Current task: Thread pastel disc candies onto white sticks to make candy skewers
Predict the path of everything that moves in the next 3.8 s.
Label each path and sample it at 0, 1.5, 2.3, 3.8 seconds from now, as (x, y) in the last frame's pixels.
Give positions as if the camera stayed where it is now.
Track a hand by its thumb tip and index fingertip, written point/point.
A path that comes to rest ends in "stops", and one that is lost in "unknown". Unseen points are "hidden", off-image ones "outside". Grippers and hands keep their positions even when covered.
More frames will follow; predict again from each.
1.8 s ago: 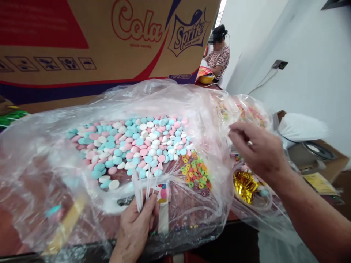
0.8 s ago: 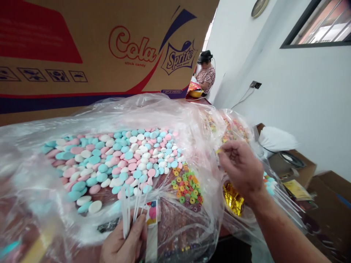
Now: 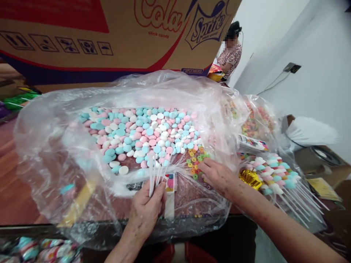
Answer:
right hand: (204, 174)/(197, 172) (209, 161)/(208, 164) (202, 176)/(194, 174) (178, 164)/(173, 163)

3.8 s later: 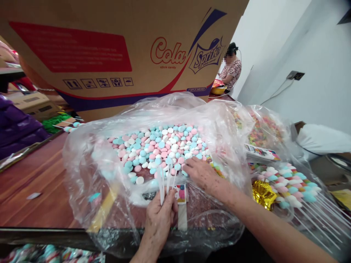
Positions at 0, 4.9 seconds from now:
bunch of white sticks: (165, 186) (176, 183)
right hand: (189, 174)/(185, 173) (192, 168)/(186, 164)

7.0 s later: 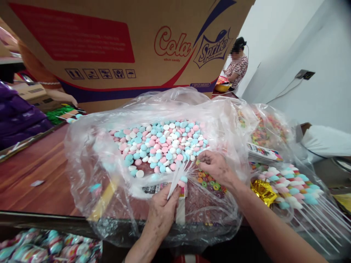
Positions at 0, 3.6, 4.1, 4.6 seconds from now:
bunch of white sticks: (176, 179) hidden (168, 180) (172, 179)
green ring candy: (198, 161) hidden (180, 173) (182, 174)
right hand: (199, 165)/(197, 162) (191, 162)/(188, 163) (191, 169)/(186, 168) (193, 157)/(192, 154)

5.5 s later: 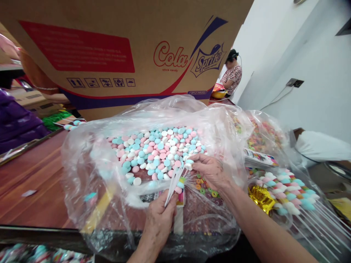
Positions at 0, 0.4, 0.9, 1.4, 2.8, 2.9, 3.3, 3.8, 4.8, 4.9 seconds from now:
bunch of white sticks: (173, 186) (172, 186) hidden hidden (159, 189) (159, 188) (159, 189) (162, 185) stops
candy skewer on white stick: (181, 183) (181, 180) hidden hidden (170, 181) (170, 180) (170, 180) (174, 178) stops
pink disc candy: (178, 190) (178, 190) hidden hidden (168, 190) (168, 190) (169, 189) (171, 188) stops
blue disc candy: (180, 185) (179, 185) hidden hidden (169, 185) (169, 185) (170, 184) (172, 183) stops
green ring candy: (182, 180) (181, 180) hidden hidden (170, 180) (170, 180) (170, 180) (173, 179) stops
white disc candy: (189, 165) (185, 166) hidden hidden (171, 176) (171, 176) (171, 176) (174, 175) stops
right hand: (190, 165)/(189, 162) (190, 169)/(183, 163) (187, 178)/(177, 168) (192, 162)/(185, 157) (187, 166)/(183, 168) (185, 167)/(181, 169) (183, 169)/(182, 172) (183, 172)/(180, 173) (203, 174)/(201, 177) (202, 175)/(200, 178)

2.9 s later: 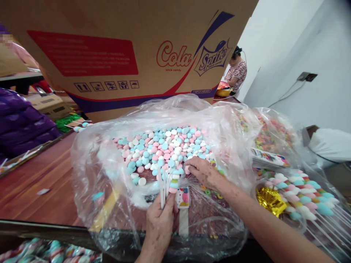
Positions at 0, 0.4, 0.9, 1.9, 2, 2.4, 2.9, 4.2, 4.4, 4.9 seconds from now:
bunch of white sticks: (163, 188) (164, 189) (167, 186) (169, 186) (168, 187) (169, 186) (169, 187) (173, 189) (168, 188) (168, 188)
candy skewer on white stick: (174, 181) (175, 181) (178, 179) (179, 181) (179, 181) (180, 181) (180, 182) (183, 183) (179, 182) (179, 182)
pink disc candy: (173, 191) (173, 190) (176, 189) (177, 190) (177, 190) (177, 190) (177, 191) (180, 194) (177, 192) (176, 193)
blue disc candy: (174, 186) (174, 185) (177, 184) (178, 185) (178, 186) (179, 186) (179, 186) (182, 189) (178, 187) (177, 187)
green ring candy: (174, 181) (175, 181) (177, 180) (179, 181) (179, 181) (180, 181) (180, 182) (183, 185) (179, 183) (179, 183)
white disc candy: (175, 177) (176, 177) (179, 176) (180, 177) (180, 177) (181, 177) (181, 178) (184, 181) (180, 179) (180, 179)
blue disc candy: hidden hidden (180, 171) (181, 172) (181, 172) (182, 173) (182, 173) (187, 173) (182, 175) (181, 175)
right hand: (190, 167)/(185, 169) (188, 170)/(187, 173) (188, 173)/(185, 174) (208, 174)/(206, 177) (207, 175)/(205, 178) (206, 178)/(203, 183) (204, 185)/(203, 188) (200, 167)/(192, 159) (198, 164)/(195, 165) (195, 161)/(191, 161)

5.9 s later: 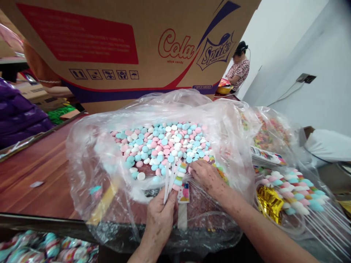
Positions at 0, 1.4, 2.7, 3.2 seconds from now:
bunch of white sticks: (169, 183) (176, 183) (170, 185) hidden
candy skewer on white stick: (179, 177) (186, 176) (188, 178) (335, 162)
pink disc candy: (177, 187) (181, 189) (183, 190) hidden
blue disc candy: (182, 170) (188, 172) (189, 174) (336, 164)
pink disc candy: hidden (191, 162) (193, 165) (333, 152)
left hand: (178, 188)/(177, 206) (182, 189)/(183, 198) (182, 190)/(177, 206) unknown
right hand: (192, 169)/(191, 172) (192, 162)/(187, 159) (187, 179)/(188, 164) (331, 169)/(320, 152)

